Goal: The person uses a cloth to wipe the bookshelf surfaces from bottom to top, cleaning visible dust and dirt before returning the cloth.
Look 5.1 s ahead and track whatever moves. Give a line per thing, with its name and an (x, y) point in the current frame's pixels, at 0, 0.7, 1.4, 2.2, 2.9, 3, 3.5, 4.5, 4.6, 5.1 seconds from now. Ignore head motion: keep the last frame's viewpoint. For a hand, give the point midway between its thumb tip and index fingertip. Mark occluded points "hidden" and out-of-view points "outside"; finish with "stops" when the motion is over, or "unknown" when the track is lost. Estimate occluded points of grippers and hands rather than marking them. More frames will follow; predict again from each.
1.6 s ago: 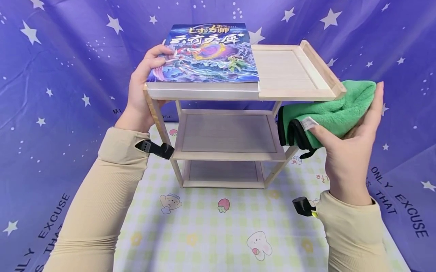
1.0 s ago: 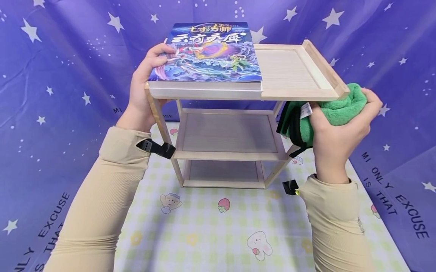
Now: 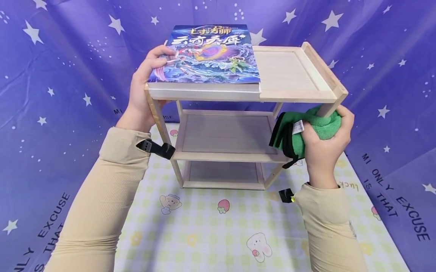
green cloth with black trim: (305, 130) (299, 142) (289, 155) (288, 155) (289, 158) (288, 158) (291, 164) (281, 171) stops
right hand: (324, 111) (315, 122) (301, 138) (303, 143) (307, 146) (308, 148) (312, 157) (297, 160) stops

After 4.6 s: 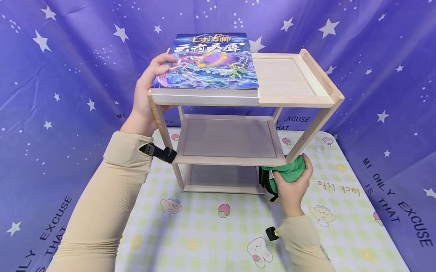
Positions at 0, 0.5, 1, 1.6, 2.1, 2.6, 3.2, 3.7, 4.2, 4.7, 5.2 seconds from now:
green cloth with black trim: (281, 174) (281, 174) (278, 178) (276, 178) (276, 179) (271, 183) (267, 190) stops
right hand: (296, 162) (296, 164) (292, 168) (290, 171) (289, 171) (285, 176) (282, 180) (284, 181) (281, 177) (273, 182) (273, 180)

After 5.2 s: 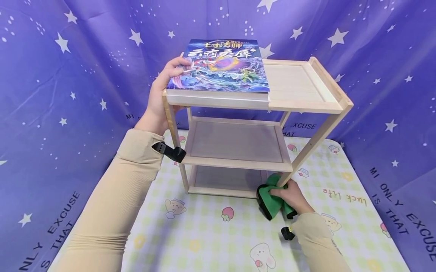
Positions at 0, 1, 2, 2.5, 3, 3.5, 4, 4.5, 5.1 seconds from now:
green cloth with black trim: (272, 196) (281, 189) (278, 186) (276, 187) (272, 194) (270, 199) (276, 205) (282, 205) (283, 204)
left hand: (191, 64) (190, 64) (191, 63) (192, 64) (191, 59) (193, 56) (197, 55) stops
right hand: (279, 185) (289, 170) (293, 169) (291, 173) (286, 179) (287, 183) (293, 192) (299, 193) (300, 191)

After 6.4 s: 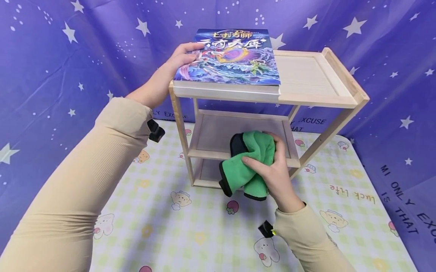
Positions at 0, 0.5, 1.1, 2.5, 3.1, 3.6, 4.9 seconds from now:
green cloth with black trim: (248, 164) (229, 142) (207, 128) (187, 133) (189, 142) (192, 148) (195, 130)
right hand: (260, 145) (240, 121) (216, 97) (192, 123) (194, 133) (197, 140) (197, 107)

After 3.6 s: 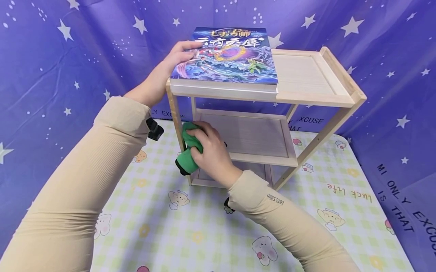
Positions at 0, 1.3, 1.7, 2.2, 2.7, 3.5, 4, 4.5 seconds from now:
green cloth with black trim: (190, 147) (193, 129) (191, 122) (192, 123) (192, 130) (196, 143) (194, 151) (184, 155)
right hand: (195, 139) (195, 106) (197, 101) (198, 107) (192, 114) (190, 129) (192, 136) (189, 128)

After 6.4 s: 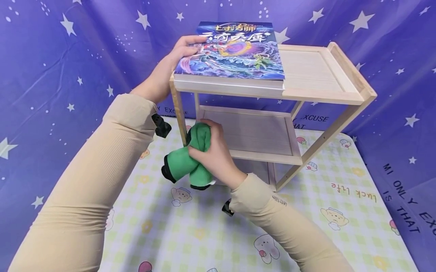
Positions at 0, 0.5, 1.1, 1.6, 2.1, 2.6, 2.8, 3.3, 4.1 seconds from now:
green cloth with black trim: (190, 157) (197, 157) (200, 179) (203, 184) (203, 179) (191, 178) (189, 177) (182, 173) (179, 163)
right hand: (201, 133) (208, 141) (210, 167) (213, 170) (216, 159) (204, 152) (206, 154) (204, 167) (186, 155)

